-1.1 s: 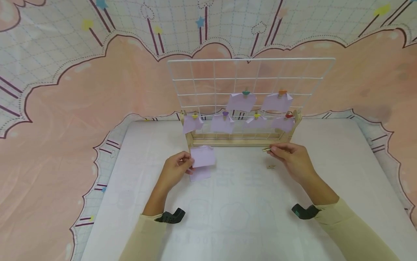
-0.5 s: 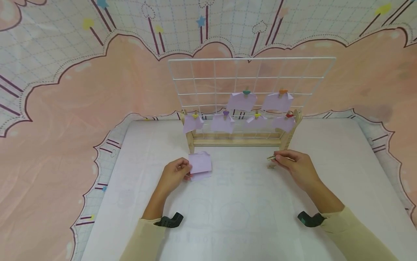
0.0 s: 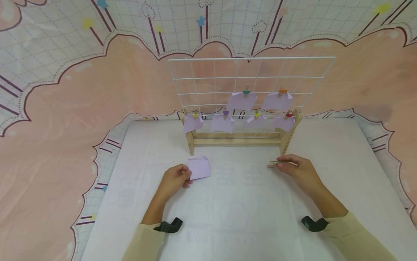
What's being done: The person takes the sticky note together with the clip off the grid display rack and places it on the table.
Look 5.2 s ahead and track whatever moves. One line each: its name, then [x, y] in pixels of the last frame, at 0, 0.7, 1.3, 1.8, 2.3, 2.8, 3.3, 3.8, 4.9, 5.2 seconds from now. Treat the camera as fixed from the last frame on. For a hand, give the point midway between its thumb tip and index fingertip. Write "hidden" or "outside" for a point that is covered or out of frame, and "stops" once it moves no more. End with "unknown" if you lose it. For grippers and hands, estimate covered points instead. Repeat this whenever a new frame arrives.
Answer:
wooden clip with teal decoration: [274, 162] [273, 168] stops
left hand: [187, 173] [187, 177] [187, 178] [188, 177] [186, 177] [186, 176] [186, 176] [185, 176] [188, 165] [193, 158]
right hand: [272, 163] [272, 169] [272, 172] [272, 171] [272, 172] [273, 171] [275, 169] [276, 166] [277, 156] [272, 149]

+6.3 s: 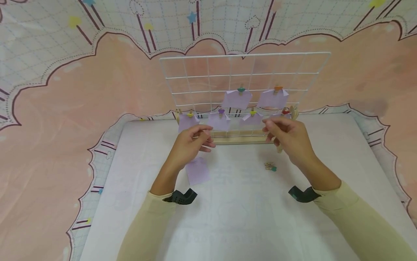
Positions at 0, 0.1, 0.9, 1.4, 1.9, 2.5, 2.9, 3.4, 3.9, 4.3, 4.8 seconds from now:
purple sticky note: [237, 99] [237, 99] [237, 99] [237, 99] [237, 99] [235, 100] [234, 100] [235, 104] [233, 108] [229, 110] [225, 116]
wooden clip with green decoration: [241, 90] [241, 90] [241, 90] [241, 90] [241, 90] [243, 88] [244, 89] [246, 91] [248, 93] [250, 97] [249, 107]
left hand: [206, 132] [207, 130] [212, 115] [215, 105] [220, 102] [222, 105] [222, 106] [220, 109] [216, 112] [212, 116] [209, 126]
right hand: [260, 124] [260, 122] [249, 105] [240, 91] [234, 84] [234, 87] [234, 89] [236, 87] [243, 87] [248, 91] [251, 107]

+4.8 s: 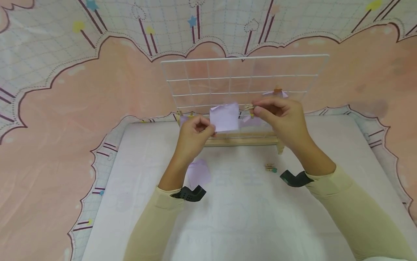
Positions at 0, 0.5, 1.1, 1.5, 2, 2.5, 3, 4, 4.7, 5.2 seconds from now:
purple sticky note: [225, 117] [218, 121] [214, 132] [212, 141] [211, 147] [208, 150] [203, 155] [203, 175] [201, 185] [200, 180]
wooden clip with green decoration: [249, 108] [249, 117] [255, 132] [258, 138] [262, 146] [266, 152] [270, 158] [270, 166] [271, 173] [272, 178]
left hand: [209, 127] [204, 124] [201, 136] [200, 144] [199, 147] [197, 150] [190, 151] [188, 169] [188, 177] [184, 173]
right hand: [250, 108] [249, 118] [254, 129] [257, 136] [261, 144] [263, 152] [267, 158] [270, 167] [270, 173] [270, 177]

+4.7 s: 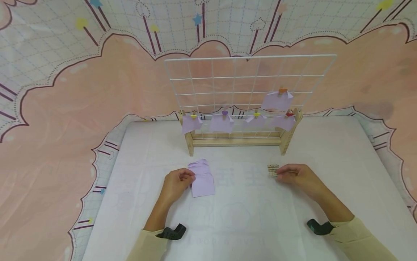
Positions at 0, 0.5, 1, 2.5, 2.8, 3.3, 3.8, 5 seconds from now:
purple sticky note: [203, 185] [202, 181] [201, 178] stops
left hand: [190, 177] [186, 173] [185, 172] [185, 171] stops

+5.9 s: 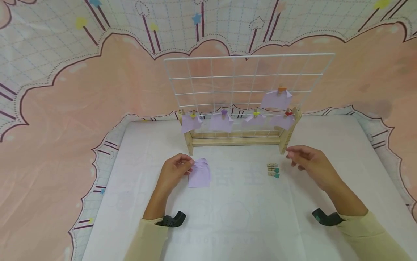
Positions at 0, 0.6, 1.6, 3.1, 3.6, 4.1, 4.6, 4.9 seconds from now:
left hand: [189, 161] [201, 152] [229, 133] [259, 104] stops
right hand: [284, 152] [290, 130] [288, 109] [277, 83] [273, 84] [274, 86] [276, 87] [277, 85]

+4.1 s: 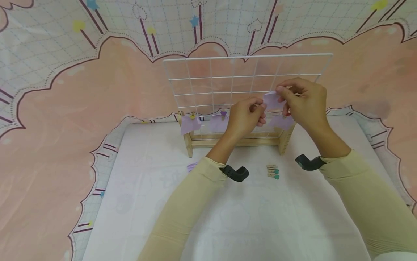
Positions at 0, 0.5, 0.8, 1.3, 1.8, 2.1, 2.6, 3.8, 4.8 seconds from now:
purple sticky note: [274, 102] [274, 103] [275, 106] [274, 110] [269, 111] [264, 114] [250, 117] [238, 129] [224, 147]
wooden clip with orange decoration: [279, 91] [281, 92] [282, 93] [283, 94] [285, 95] [288, 98] [288, 107] [283, 130] [279, 141]
left hand: [261, 105] [261, 107] [260, 108] [257, 111] [252, 113] [246, 117] [234, 121] [223, 134] [211, 151]
right hand: [272, 88] [274, 89] [276, 87] [280, 87] [283, 87] [287, 92] [286, 102] [280, 127] [276, 140]

